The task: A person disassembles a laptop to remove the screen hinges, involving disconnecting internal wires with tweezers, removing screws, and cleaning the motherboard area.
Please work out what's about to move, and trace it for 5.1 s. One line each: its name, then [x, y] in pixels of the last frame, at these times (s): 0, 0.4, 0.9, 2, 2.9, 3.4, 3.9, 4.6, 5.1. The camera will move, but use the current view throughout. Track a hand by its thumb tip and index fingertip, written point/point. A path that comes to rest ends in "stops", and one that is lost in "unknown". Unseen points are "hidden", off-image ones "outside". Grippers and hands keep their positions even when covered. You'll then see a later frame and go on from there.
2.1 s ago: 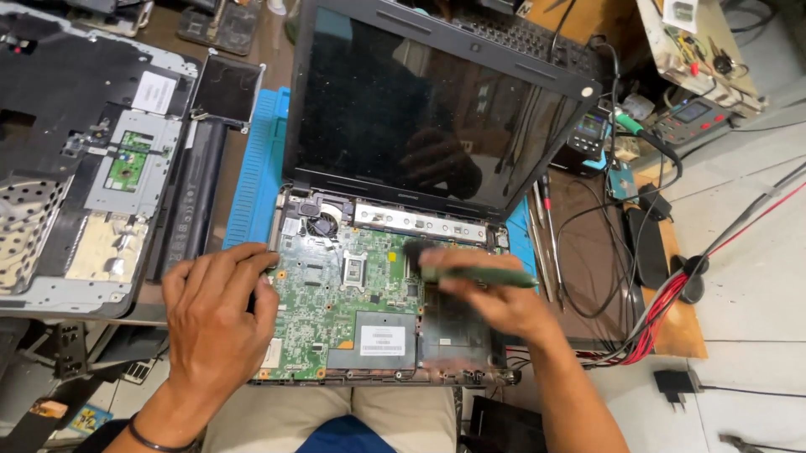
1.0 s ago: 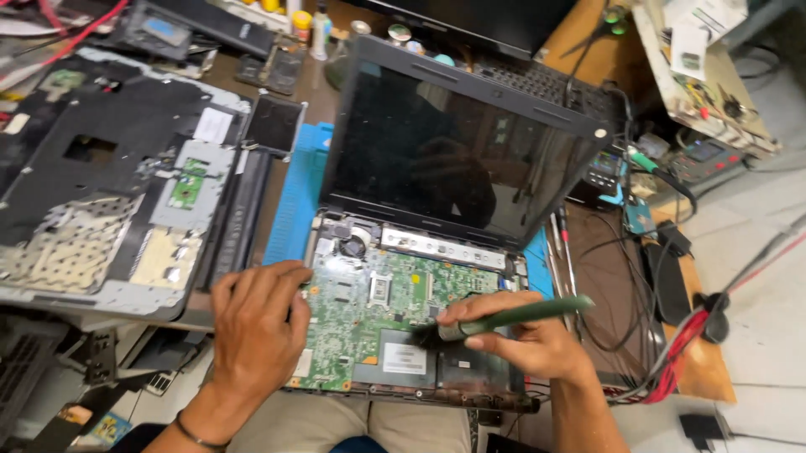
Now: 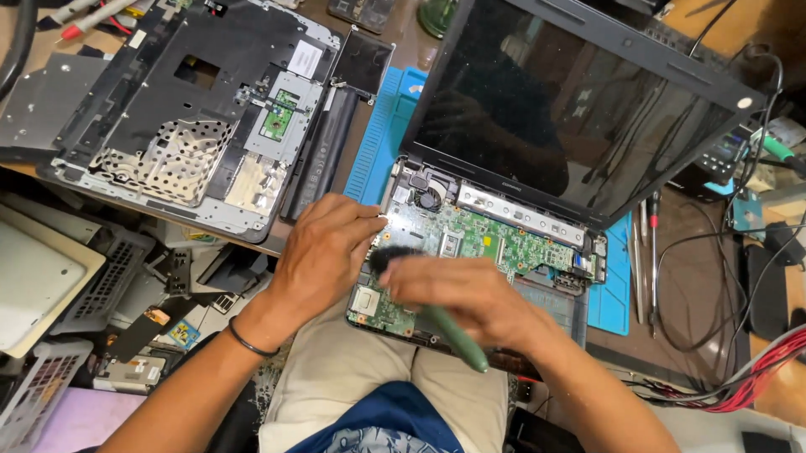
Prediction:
green-handled paintbrush: [428, 308] [446, 246] [415, 249] [703, 293] [692, 291] stops
red and black screwdriver: [655, 252] [655, 252] [655, 252] [655, 252] [771, 287] [582, 321] [568, 325] [557, 343] [496, 341]
left hand: [367, 231]/[384, 229] [373, 246]/[387, 230] [362, 273]/[381, 178] [360, 267]/[382, 217] [334, 262]/[391, 241] [341, 275]/[388, 263] [390, 308]/[428, 303] [403, 307]/[430, 314] [426, 344]/[422, 341]
right hand: [407, 323]/[386, 303] [429, 257]/[417, 235] [406, 273]/[389, 253] [693, 299]/[719, 282] [719, 306]/[735, 280] [490, 334]/[490, 322] [480, 337]/[479, 325] [471, 340]/[465, 332] [441, 346]/[434, 334]

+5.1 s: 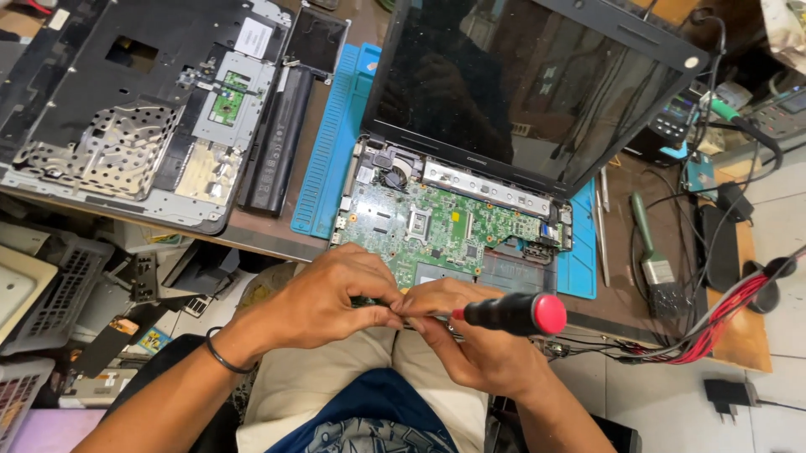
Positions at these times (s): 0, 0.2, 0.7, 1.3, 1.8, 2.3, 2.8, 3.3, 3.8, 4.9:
red and black screwdriver: [469, 313] [471, 304] [496, 367] hidden hidden [446, 308] [444, 316] [461, 310] [478, 304] [490, 310]
left hand: [401, 324]/[396, 321] [404, 318]/[411, 314] [400, 318]/[394, 323] [401, 300]/[369, 317] [372, 323]/[384, 321] [406, 309]/[399, 322] [414, 317]/[413, 318] [418, 316]/[400, 316] [427, 327]/[408, 319] [435, 318]/[410, 313]
right hand: [413, 321]/[405, 311] [526, 346]/[544, 222] [535, 381]/[448, 346] [483, 359]/[466, 330] [516, 355]/[470, 316] [524, 309]/[495, 318] [509, 394]/[472, 328] [425, 350]/[465, 300] [583, 324]/[498, 327] unknown

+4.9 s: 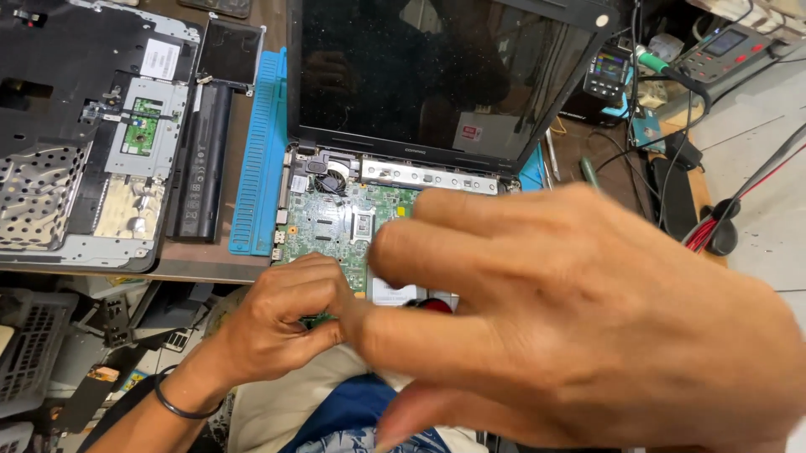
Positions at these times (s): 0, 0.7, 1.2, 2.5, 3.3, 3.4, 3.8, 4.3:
red and black screwdriver: [426, 306] [413, 314] [402, 321] [371, 328] [410, 307] [436, 286] [477, 271] [503, 263]
left hand: [366, 324]/[342, 323] [366, 330]/[353, 322] [367, 334]/[335, 324] [352, 330]/[346, 322] [351, 343]/[371, 296] [344, 343]/[361, 294] [338, 329]/[345, 312] [341, 302]/[345, 306]

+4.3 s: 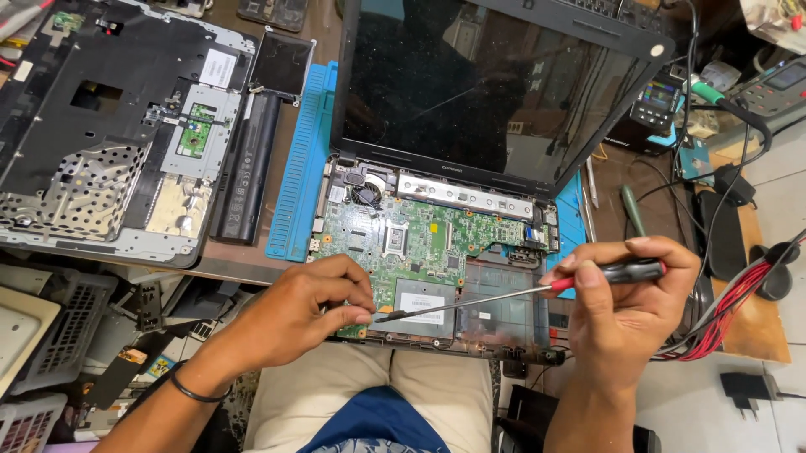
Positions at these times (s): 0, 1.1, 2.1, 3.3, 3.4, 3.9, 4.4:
red and black screwdriver: [535, 289] [643, 253] [614, 242] [617, 248] stops
left hand: [369, 315]/[372, 318] [370, 294]/[385, 281] [313, 280]/[319, 241] [301, 277]/[325, 249] [302, 280]/[326, 250] [307, 282]/[319, 248] [321, 314]/[311, 271]
right hand: [588, 265]/[635, 254] [654, 273]/[665, 269] [618, 272]/[620, 261] [550, 227]/[545, 213] [548, 228]/[545, 212] [462, 283]/[462, 261] [464, 281]/[463, 270]

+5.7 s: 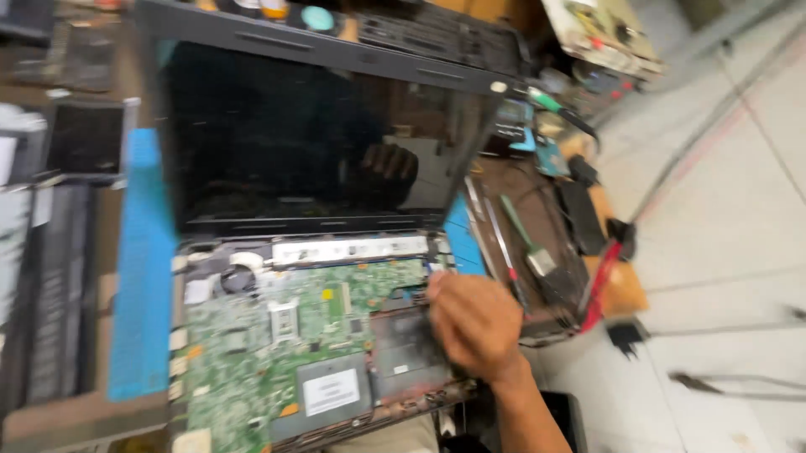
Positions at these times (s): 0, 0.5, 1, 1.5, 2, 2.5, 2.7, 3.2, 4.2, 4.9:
red and black screwdriver: [506, 258] [511, 253] [576, 235] [247, 207] [246, 211] [192, 221] [192, 212] [171, 202] [172, 170] [152, 166]
right hand: [437, 304]/[433, 291] [525, 283]/[540, 284] [620, 231]/[631, 244] [249, 165]/[271, 118] [246, 175]/[270, 135] [159, 210]/[128, 76] [128, 224]/[115, 147] [144, 208]/[95, 104] [167, 175]/[172, 73] [148, 204]/[129, 99]

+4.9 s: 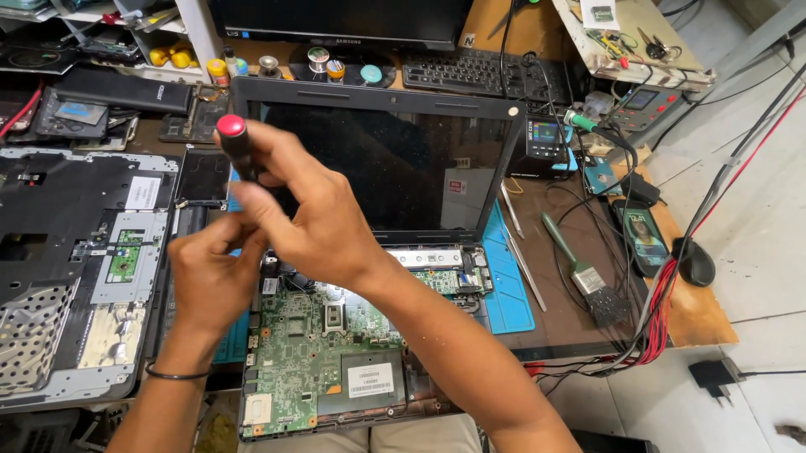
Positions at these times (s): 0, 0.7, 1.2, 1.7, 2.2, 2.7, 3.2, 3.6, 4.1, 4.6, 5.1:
red and black screwdriver: [247, 174] [268, 180] [259, 187] [261, 186] [275, 181] [297, 170] [469, 128] [588, 209] [585, 226] [581, 224] [584, 235]
left hand: [267, 227]/[266, 231] [289, 222]/[261, 232] [286, 226]/[255, 237] [269, 264]/[268, 234] [281, 271]/[272, 244] [265, 248]/[273, 230] [348, 299]/[367, 279] [374, 340]/[390, 310] stops
right hand: [238, 189]/[233, 124] [239, 186]/[241, 133] [230, 196]/[236, 165] [245, 187]/[259, 161] [266, 183]/[268, 123] [287, 167]/[298, 114] [464, 107]/[504, 54] [594, 198]/[703, 148] [595, 215]/[682, 175] [590, 215]/[672, 179] [592, 228]/[677, 195]

